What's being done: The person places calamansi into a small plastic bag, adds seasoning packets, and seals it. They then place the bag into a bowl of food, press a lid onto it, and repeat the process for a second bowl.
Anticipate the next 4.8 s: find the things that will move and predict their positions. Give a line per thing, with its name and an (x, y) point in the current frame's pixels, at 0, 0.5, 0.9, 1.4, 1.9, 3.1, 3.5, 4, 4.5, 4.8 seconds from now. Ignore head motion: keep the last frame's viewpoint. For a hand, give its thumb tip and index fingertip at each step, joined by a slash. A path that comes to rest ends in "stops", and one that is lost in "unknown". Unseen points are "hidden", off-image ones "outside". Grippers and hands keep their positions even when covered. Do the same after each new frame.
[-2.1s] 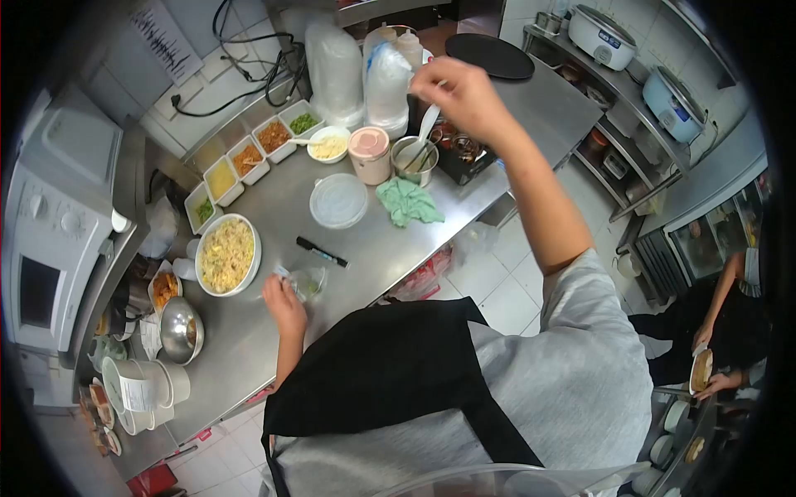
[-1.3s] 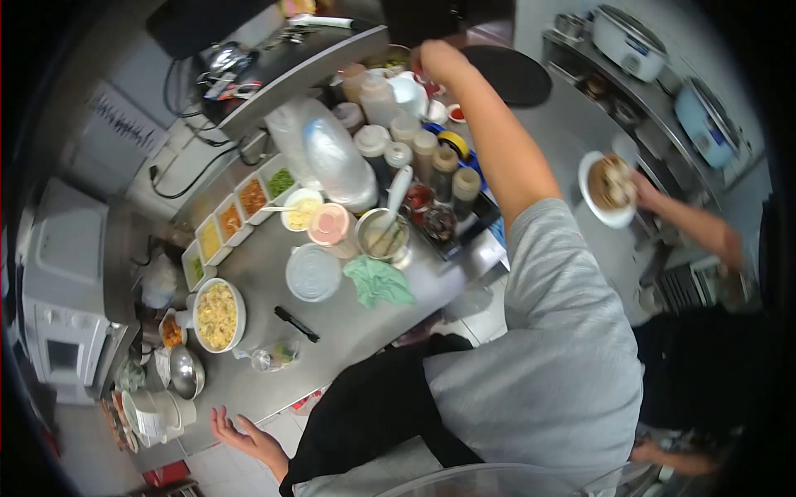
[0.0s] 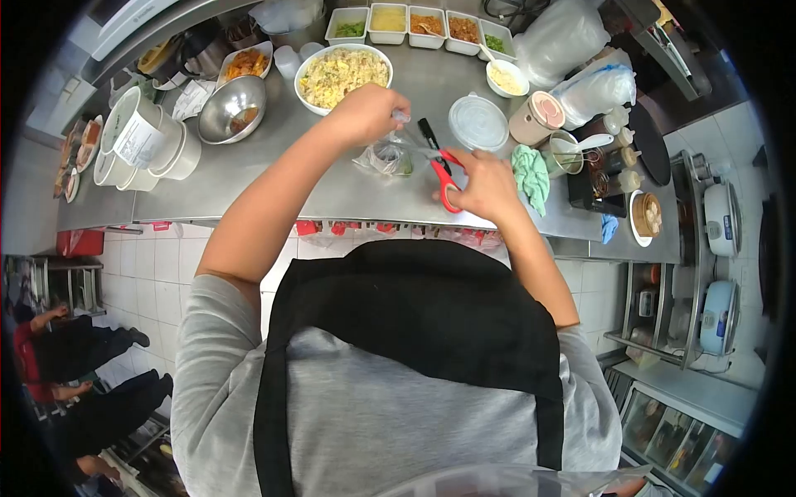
red-handled scissors: (440, 169) (426, 163) (566, 178) (663, 272) (636, 146) (616, 115) stops
squeeze bottle of brown oil: (610, 128) (610, 128) (610, 128) (610, 128) (610, 128) (610, 128) (610, 128) (610, 128) (598, 124) (684, 130)
white plate with bamboo steamer of dumplings: (644, 216) (644, 216) (644, 216) (644, 216) (644, 216) (640, 212) (632, 195) (659, 200) stops
left hand: (397, 124)/(399, 115) (404, 126)/(405, 119) (430, 165)/(452, 165) (537, 261)/(534, 257) (545, 263)/(540, 256) (513, 197)/(508, 178) (515, 189)/(506, 172) stops
right hand: (453, 191)/(452, 154) (434, 183)/(432, 154) (565, 196)/(575, 160) (673, 290)/(673, 277) (650, 159)/(649, 153) (640, 240)/(644, 235) (640, 228)/(645, 226) (689, 137)/(689, 131) (606, 137)/(607, 118) (699, 136)/(710, 126)

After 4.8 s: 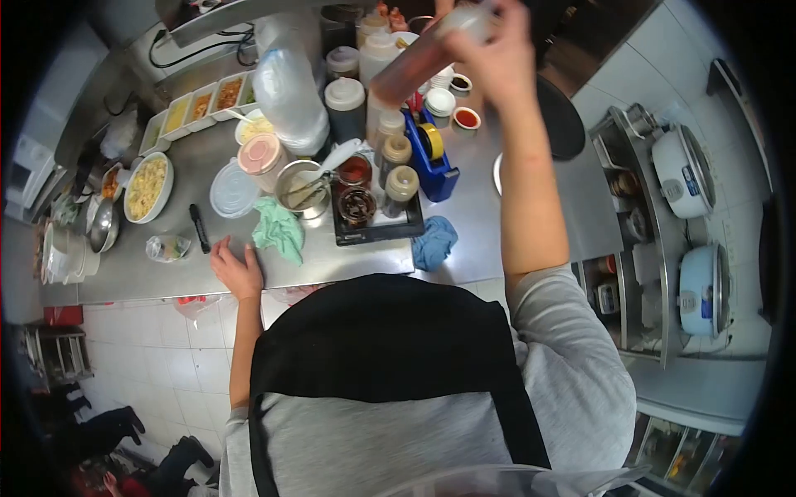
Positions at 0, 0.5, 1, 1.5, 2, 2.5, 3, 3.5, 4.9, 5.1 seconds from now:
squeeze bottle of brown oil: (429, 52) (578, 174) (572, 180) (582, 196) (450, 79) (361, 119) stops
white plate with bamboo steamer of dumplings: (500, 175) (500, 175) (500, 175) (500, 175) (500, 175) (500, 175) (500, 175) (566, 154) (538, 107) (538, 107)
right hand: (446, 37)/(483, 4) (573, 191)/(576, 169) (572, 189)/(567, 173) (583, 207)/(580, 191) (453, 80)/(464, 45) (353, 132)/(355, 99) (557, 218)/(561, 219) (542, 192)/(545, 192) (598, 133)/(594, 130) (588, 140)/(584, 129)

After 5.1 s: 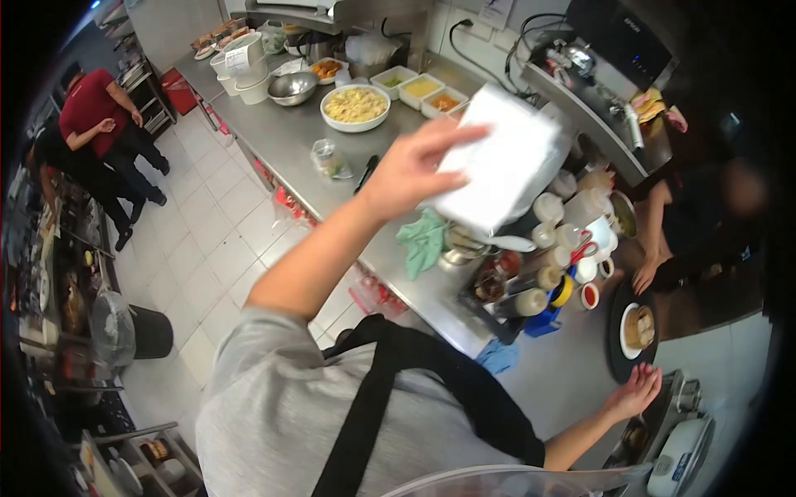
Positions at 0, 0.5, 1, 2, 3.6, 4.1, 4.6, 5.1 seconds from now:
white paper order ticket: (498, 159) (360, 224) (361, 225) (360, 226) hidden hidden hidden hidden
left hand: (464, 186)/(478, 139) (349, 232)/(360, 211) (344, 225)/(351, 217) (341, 228)/(345, 219) unknown
right hand: (653, 375)/(656, 367) (360, 251)/(361, 234) stops

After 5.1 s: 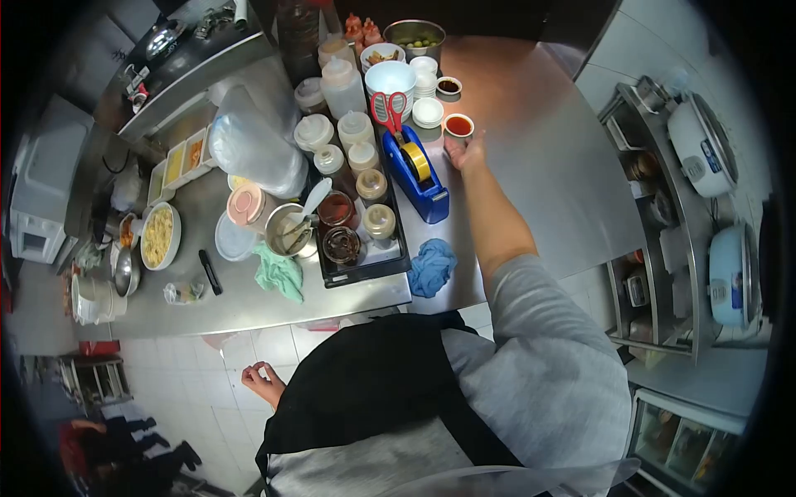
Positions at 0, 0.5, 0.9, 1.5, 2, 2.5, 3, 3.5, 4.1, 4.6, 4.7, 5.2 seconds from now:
small white dish of red sauce: (458, 125) (456, 108) stops
left hand: (265, 365)/(261, 365) (303, 413)/(302, 414) (308, 407)/(306, 414) (177, 314)/(152, 295) (174, 299)/(151, 272) (307, 368)/(257, 342) (565, 332)/(572, 319) (606, 170)/(602, 152) (600, 157)/(593, 144) (602, 156)/(593, 142) (602, 156)/(593, 142) (612, 198)/(607, 180)
right hand: (484, 129)/(464, 132) (482, 103)/(454, 105) (477, 97)/(459, 110) (570, 103)/(562, 107) (586, 288)/(593, 277) (479, 412)/(488, 406) (554, 396)/(554, 391) (645, 271)/(648, 266) (625, 137)/(629, 136) (622, 142)/(624, 141) (625, 139)/(627, 137) (626, 164)/(628, 155)

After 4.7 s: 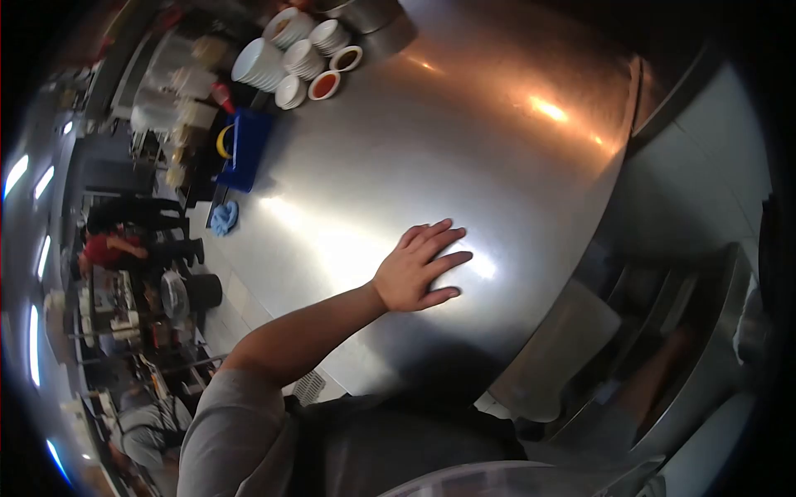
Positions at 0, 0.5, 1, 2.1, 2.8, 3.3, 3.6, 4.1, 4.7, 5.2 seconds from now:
small clear cup of dark sauce: hidden (434, 306) (235, 292) (182, 200) (181, 163) (181, 163) (181, 163) (181, 163) hidden hidden
clear plastic bag with blue print: hidden hidden hidden hidden (127, 125) (95, 153) (103, 176) (132, 180) (143, 178) (151, 168)
left hand: (457, 291)/(468, 255) (385, 346)/(389, 321) (242, 366)/(237, 355) (195, 318)/(193, 311) (161, 222)/(161, 216) (137, 155)/(132, 131) (114, 179)/(100, 172) (126, 190)/(121, 188) (146, 171)/(144, 164) (144, 173)/(144, 172)
right hand: (686, 325)/(692, 327) (396, 344)/(400, 340) (202, 334)/(187, 314) (167, 217)/(159, 208) (125, 132)/(124, 129) (79, 166)/(78, 168) (68, 196)/(69, 192) (134, 183)/(130, 179) (133, 186)/(135, 169) (155, 168)/(154, 163)

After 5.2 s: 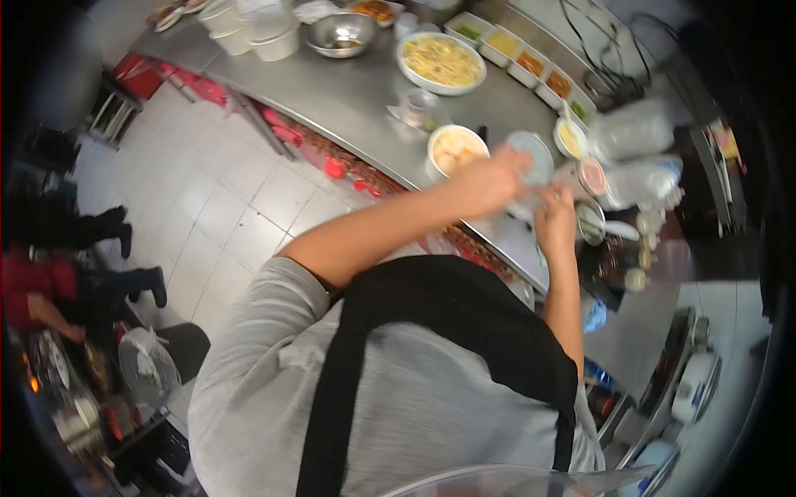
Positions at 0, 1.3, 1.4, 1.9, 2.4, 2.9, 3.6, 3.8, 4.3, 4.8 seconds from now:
clear plastic bag with blue print: (532, 199) (523, 217) (524, 208) (530, 204) stops
left hand: (505, 192)/(511, 191) (516, 221)/(522, 210) (518, 210)/(525, 198) (512, 250)/(496, 230) (508, 257)/(476, 265) (504, 260)/(473, 270) (516, 257)/(484, 268) (526, 255)/(492, 265) (514, 258)/(482, 267) (500, 262)/(473, 267)
right hand: (544, 207)/(533, 188) (635, 255)/(640, 251) (699, 274)/(705, 267) (713, 215)/(713, 211) (658, 169)/(657, 167) (642, 169)/(643, 166) (680, 168)/(678, 167) (663, 171)/(662, 171) (658, 177)/(656, 178) (652, 166)/(649, 163)

